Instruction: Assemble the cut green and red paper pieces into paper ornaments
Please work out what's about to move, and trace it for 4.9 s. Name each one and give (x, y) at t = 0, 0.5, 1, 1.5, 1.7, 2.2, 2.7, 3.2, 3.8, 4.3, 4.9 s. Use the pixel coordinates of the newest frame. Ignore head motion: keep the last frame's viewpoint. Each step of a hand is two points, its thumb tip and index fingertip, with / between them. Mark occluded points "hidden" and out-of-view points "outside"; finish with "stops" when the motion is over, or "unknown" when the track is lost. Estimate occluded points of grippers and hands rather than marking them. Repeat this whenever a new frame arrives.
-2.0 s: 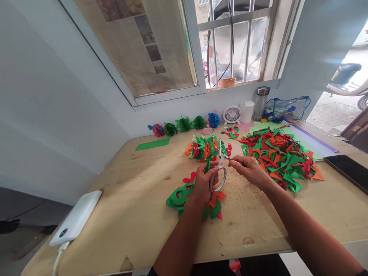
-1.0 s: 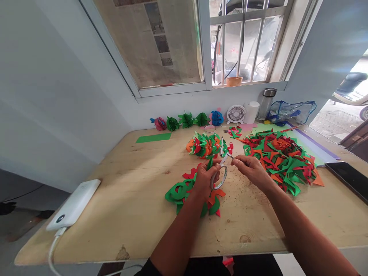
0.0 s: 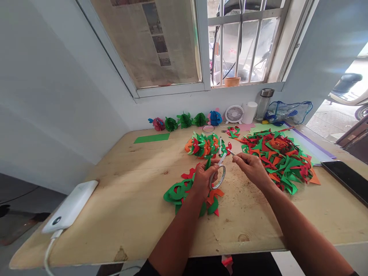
blue-handled thread snips: (235, 156) (233, 160) (234, 158) (236, 158) (240, 163) (240, 165) (239, 167) (237, 166) (235, 166) (234, 162) (235, 161)
right hand: (233, 157)/(235, 166) (230, 161)/(232, 168) (230, 160)/(232, 167) (232, 157)/(230, 165) (238, 152)/(230, 162) (236, 154)/(228, 165) (234, 156)/(227, 167) (233, 156)/(226, 167) (231, 158)/(226, 169) (230, 160)/(226, 170) (228, 161)/(228, 166)

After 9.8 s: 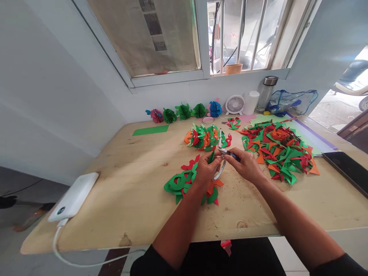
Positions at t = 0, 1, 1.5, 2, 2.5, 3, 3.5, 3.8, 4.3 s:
roll of white double-sided tape: (220, 169) (234, 156) (232, 163) stops
blue-handled thread snips: (231, 154) (249, 141) (242, 145) (232, 153) (230, 154) stops
folded green paper cutout: (211, 156) (241, 158) (220, 151) (211, 151) (216, 154) (219, 156) (218, 155) (212, 153) (214, 153)
left hand: (224, 157)/(225, 155) (243, 161)/(244, 151) (229, 150)/(229, 153) (219, 151)/(220, 150) (222, 153)/(222, 151) (222, 155)/(223, 153) (220, 154)/(221, 153) (219, 151)/(220, 151) (221, 150)/(222, 149)
right hand: (226, 157)/(227, 159) (247, 142)/(250, 143) (238, 147)/(243, 148) (229, 154)/(233, 153) (227, 157)/(232, 155) (227, 159)/(232, 158) stops

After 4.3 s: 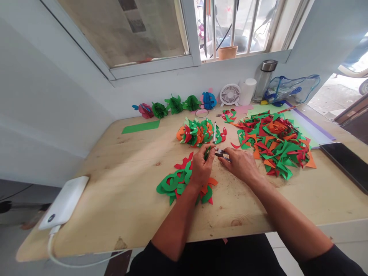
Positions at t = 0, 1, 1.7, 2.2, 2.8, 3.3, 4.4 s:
right hand: (221, 158)/(226, 156) (222, 157)/(226, 156) (222, 157)/(226, 155) (222, 157)/(227, 156) (222, 155)/(225, 154) (225, 151)/(223, 150) (226, 150)/(226, 154)

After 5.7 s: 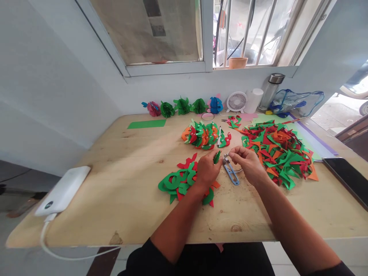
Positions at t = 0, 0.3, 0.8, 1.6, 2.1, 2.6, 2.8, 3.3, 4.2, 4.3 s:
folded green paper cutout: (217, 157) (219, 158) (221, 160) (224, 159) (220, 164) (216, 156) (215, 156) (215, 164) stops
left hand: (222, 158)/(222, 151) (222, 159)/(222, 151) (225, 161)/(222, 147) (224, 157)/(222, 144) (227, 157)/(229, 153) (221, 151)/(222, 157) (221, 151)/(222, 156) stops
right hand: (229, 153)/(231, 157) (229, 154)/(228, 154) (224, 160)/(225, 149) (229, 156)/(231, 145) (228, 158)/(228, 146) (227, 156)/(227, 150) (225, 159)/(223, 156) stops

